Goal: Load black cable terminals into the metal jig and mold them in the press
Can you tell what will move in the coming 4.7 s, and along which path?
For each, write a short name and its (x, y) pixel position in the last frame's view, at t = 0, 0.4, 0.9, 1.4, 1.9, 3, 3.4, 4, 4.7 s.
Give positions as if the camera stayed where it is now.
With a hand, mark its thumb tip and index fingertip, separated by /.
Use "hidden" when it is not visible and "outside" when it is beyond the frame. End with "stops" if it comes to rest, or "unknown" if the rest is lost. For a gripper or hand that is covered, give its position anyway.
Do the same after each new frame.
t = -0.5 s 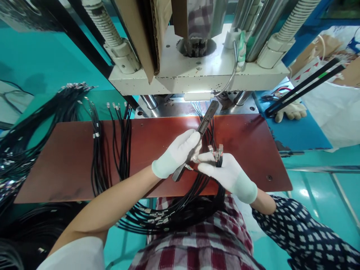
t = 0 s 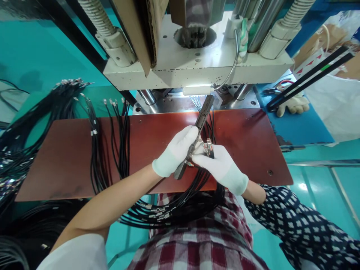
long dark metal jig bar: (195, 137) (196, 130) (196, 137) (196, 138) (197, 138) (196, 138) (196, 139) (200, 146) (199, 141)
bunch of black cables with metal terminals: (216, 194) (218, 190) (218, 189) (220, 188) (223, 190) (221, 188) stops
left hand: (199, 127)/(197, 144) (201, 126)/(197, 142) (200, 129)/(196, 146) (200, 131)/(195, 146) (201, 132)/(196, 147) (200, 132)/(197, 147) (200, 133)/(199, 147) (204, 140)/(202, 154) (203, 138)/(200, 149)
right hand: (192, 157)/(197, 162) (203, 149)/(202, 151) (196, 153)/(201, 162) (203, 159)/(209, 159) (217, 160)/(206, 156) (204, 157)/(209, 159) (219, 142)/(207, 152) (208, 150)/(216, 165) (223, 141)/(214, 146)

